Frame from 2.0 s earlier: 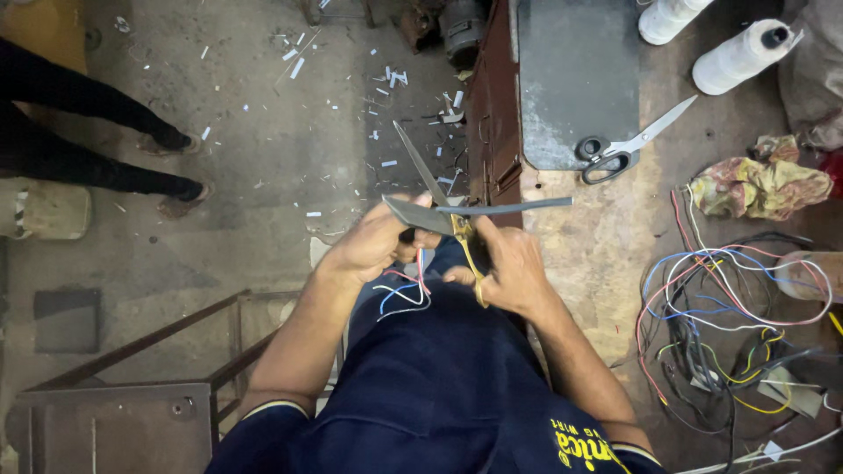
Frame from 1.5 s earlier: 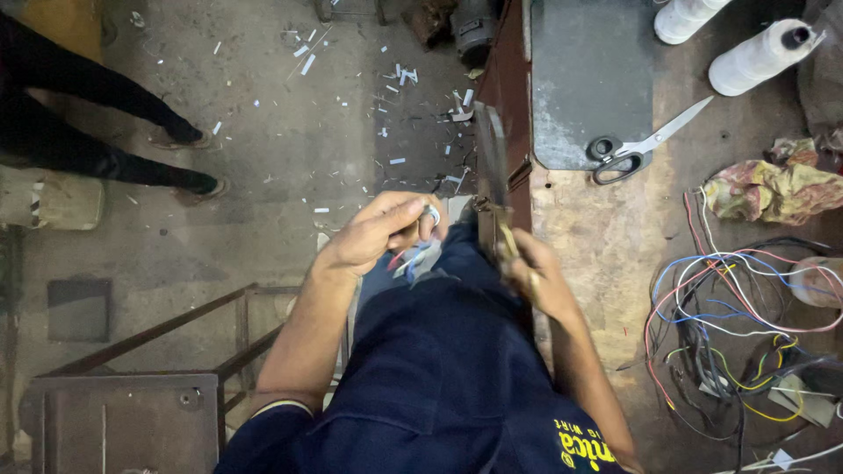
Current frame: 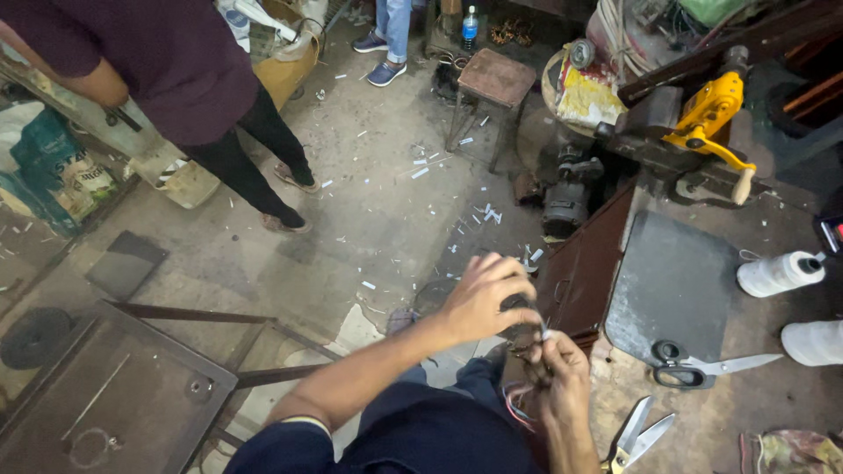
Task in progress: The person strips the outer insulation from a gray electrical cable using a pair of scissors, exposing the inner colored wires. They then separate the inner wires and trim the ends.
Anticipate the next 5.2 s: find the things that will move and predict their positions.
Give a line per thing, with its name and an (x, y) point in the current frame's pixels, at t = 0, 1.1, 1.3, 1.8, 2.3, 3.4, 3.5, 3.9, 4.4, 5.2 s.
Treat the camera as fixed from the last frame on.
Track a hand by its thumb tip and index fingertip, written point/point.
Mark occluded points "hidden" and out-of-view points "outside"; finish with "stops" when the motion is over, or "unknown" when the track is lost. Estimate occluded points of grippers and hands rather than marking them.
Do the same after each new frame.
gray electrical cable: (543, 329) (486, 281) (479, 279) (476, 272) (442, 237) (470, 246) (470, 251) (475, 257) (481, 271) (465, 280)
gold-handled scissors: (622, 454) (622, 454) (622, 454) (622, 454) (622, 454) (602, 444) (608, 431) (572, 364) (543, 340) (554, 319)
left hand: (529, 324)/(518, 309) (487, 248)/(492, 275) (465, 221)/(482, 253) (443, 200)/(473, 246) (399, 168)/(437, 213) (450, 169)/(469, 233) (451, 170)/(470, 232) (453, 189)/(471, 248) (460, 211)/(476, 269) (438, 241)/(464, 287)
right hand: (546, 340)/(535, 341) (493, 323)/(473, 331) (487, 330)/(467, 340) (487, 342)/(471, 358) (468, 353)/(466, 374) (587, 434)/(620, 437) (593, 421)/(627, 423) (532, 400)/(516, 383) (485, 378)/(474, 390) (489, 370)/(476, 377)

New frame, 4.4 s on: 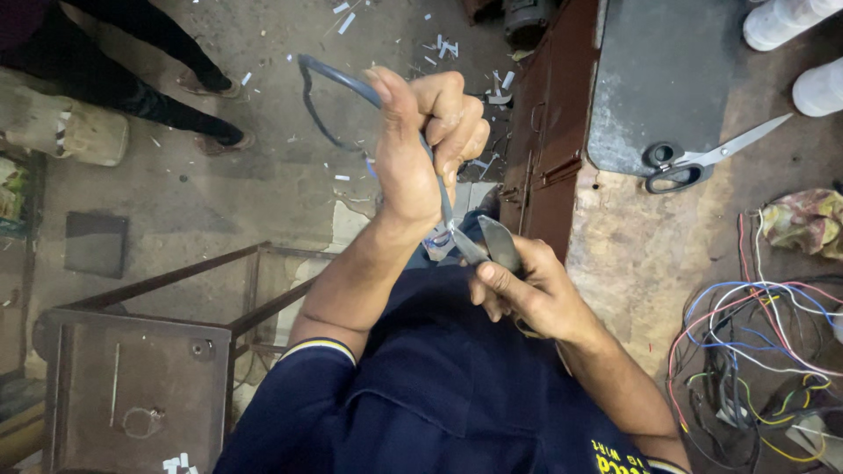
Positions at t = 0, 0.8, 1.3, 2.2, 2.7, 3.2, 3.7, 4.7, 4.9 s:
gray electrical cable: (428, 151) (414, 170) (412, 186) (406, 194) (414, 196) (419, 198) (420, 203) (426, 206) (428, 219)
gold-handled scissors: (507, 263) (515, 228) (508, 219) (523, 218) (531, 219) (537, 229) (536, 232) (557, 238) (566, 240)
left hand: (363, 80)/(424, 149) (356, 134)/(420, 177) (339, 141)/(409, 183) (380, 172)/(434, 204) (373, 161)/(430, 207) (394, 167)/(443, 215) (418, 183)/(452, 225) (438, 195)/(467, 235) (431, 207)/(464, 239)
right hand: (481, 263)/(475, 276) (483, 254)/(473, 263) (472, 246)/(477, 258) (483, 259)/(479, 277) (476, 257)/(486, 273) (481, 275)/(478, 286) (480, 275)/(482, 295) (483, 284)/(487, 297) (483, 283)/(494, 302)

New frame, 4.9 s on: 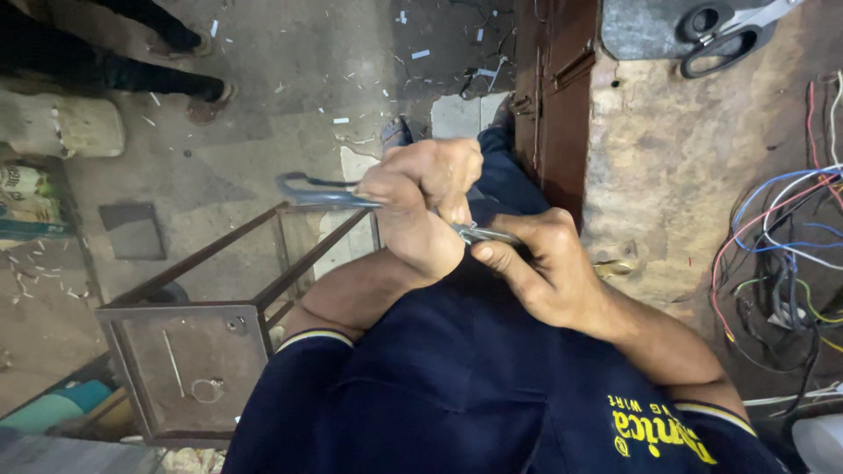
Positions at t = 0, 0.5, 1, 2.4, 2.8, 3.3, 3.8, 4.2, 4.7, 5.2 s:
gray electrical cable: (379, 203) (390, 217) (414, 223) (420, 232) (420, 240) (439, 232) (416, 193) (440, 188) (432, 157) (417, 146)
gold-handled scissors: (524, 242) (520, 244) (527, 253) (530, 260) (533, 263) (540, 249) (520, 251) (514, 214) (546, 200) (514, 201)
left hand: (369, 197)/(436, 209) (347, 205)/(420, 209) (350, 214)/(433, 221) (380, 211)/(439, 225) (422, 228)/(454, 228) (382, 212)/(444, 225) (292, 87)/(388, 168) (277, 94)/(384, 159) (382, 127)/(427, 145) (300, 52)/(384, 85)
right hand: (474, 247)/(493, 261) (465, 239)/(482, 238) (479, 258)/(484, 256) (480, 267)/(492, 268) (483, 264)/(493, 261) (483, 254)/(499, 238) (474, 262)/(484, 260) (485, 243)/(495, 259) (486, 206)/(489, 209) (457, 217)/(466, 231)

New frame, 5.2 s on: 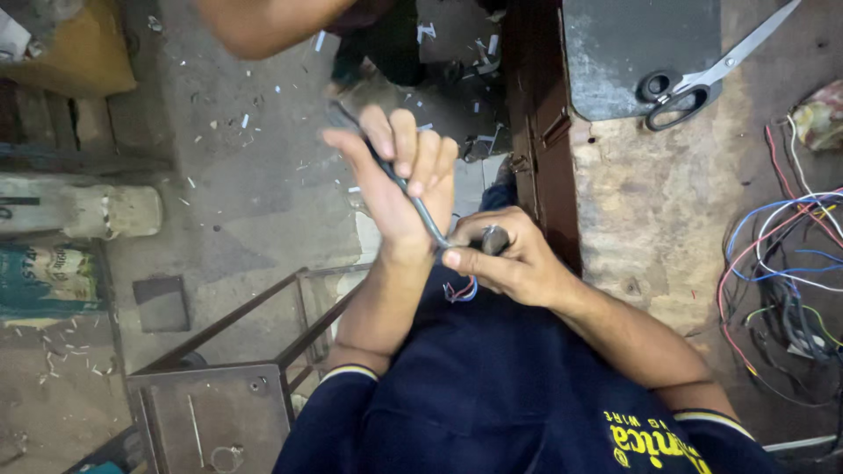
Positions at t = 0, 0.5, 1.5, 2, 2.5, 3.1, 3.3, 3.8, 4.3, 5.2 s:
gray electrical cable: (411, 198) (393, 207) (399, 223) (368, 217) (362, 227) (359, 222) (363, 229) (377, 265) (388, 258) (382, 267)
gold-handled scissors: (497, 240) (501, 243) (530, 231) (663, 238) (536, 280) (537, 290) (534, 291) (523, 287) (527, 290) (537, 293)
left hand: (321, 133)/(383, 152) (260, 141)/(354, 170) (261, 183)/(367, 204) (247, 183)/(359, 206) (247, 234)/(366, 236) (246, 234)/(367, 237) (258, 245)/(374, 243) (309, 303)/(399, 267) (291, 272)/(386, 260) (343, 300)/(406, 275)
right hand: (449, 255)/(458, 268) (466, 253)/(461, 234) (495, 244)/(495, 221) (711, 208)/(679, 201) (495, 296)/(502, 302) (497, 309)/(508, 314) (491, 308)/(504, 315) (486, 299)/(496, 311) (492, 291)/(493, 279) (495, 305)/(504, 301)

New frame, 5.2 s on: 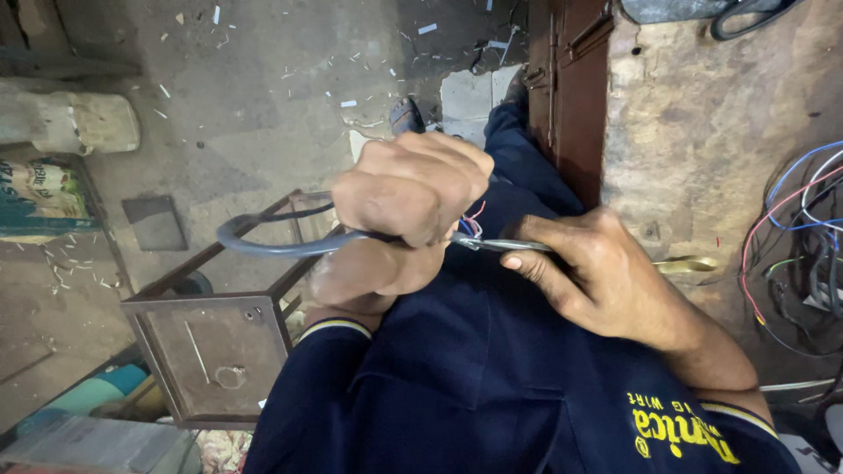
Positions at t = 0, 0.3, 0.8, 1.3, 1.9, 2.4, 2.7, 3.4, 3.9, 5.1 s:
gray electrical cable: (369, 237) (374, 237) (398, 229) (400, 237) (367, 239) (364, 275) (350, 274) (403, 271) (364, 271) (413, 232)
gold-handled scissors: (560, 250) (557, 248) (547, 258) (536, 247) (559, 268) (554, 268) (546, 261) (580, 272) (558, 252) (738, 288)
left hand: (311, 298)/(402, 238) (334, 284)/(418, 232) (309, 233)/(410, 231) (285, 240)/(400, 248) (295, 253)/(402, 252) (308, 305)/(421, 268) (282, 321)/(408, 279) (409, 315)/(470, 261) (295, 302)/(430, 272) (472, 229)/(452, 211)
right hand: (508, 263)/(518, 256) (507, 257)/(527, 257) (506, 251)/(509, 241) (485, 245)/(508, 236) (507, 276)/(501, 252) (524, 280)/(522, 246) (499, 274)/(513, 250) (515, 278)/(521, 254) (514, 263)/(535, 255) (484, 194)/(488, 185)

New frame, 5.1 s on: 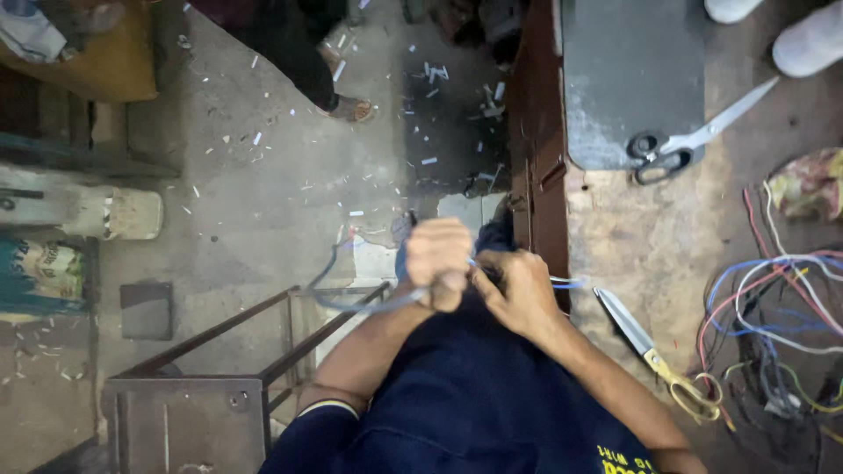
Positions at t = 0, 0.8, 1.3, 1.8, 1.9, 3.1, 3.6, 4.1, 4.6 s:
gray electrical cable: (415, 296) (512, 242) (476, 232) (501, 221) (491, 216) (438, 220) (458, 229) (428, 224) (378, 269)
left hand: (464, 279)/(448, 275) (498, 336)/(495, 327) (458, 191)/(467, 200) (462, 214)/(491, 234) (469, 208)/(483, 231) (474, 251)/(481, 219) (489, 252)/(499, 244) (457, 257)/(459, 230) (389, 277)/(377, 276)
right hand: (472, 275)/(475, 269) (536, 224)/(529, 208) (497, 241)/(501, 231) (536, 234)/(534, 234) (528, 237)/(530, 239) (614, 212)/(683, 161) (600, 230)/(609, 181) (662, 103)/(708, 56) (671, 115)/(495, 67)

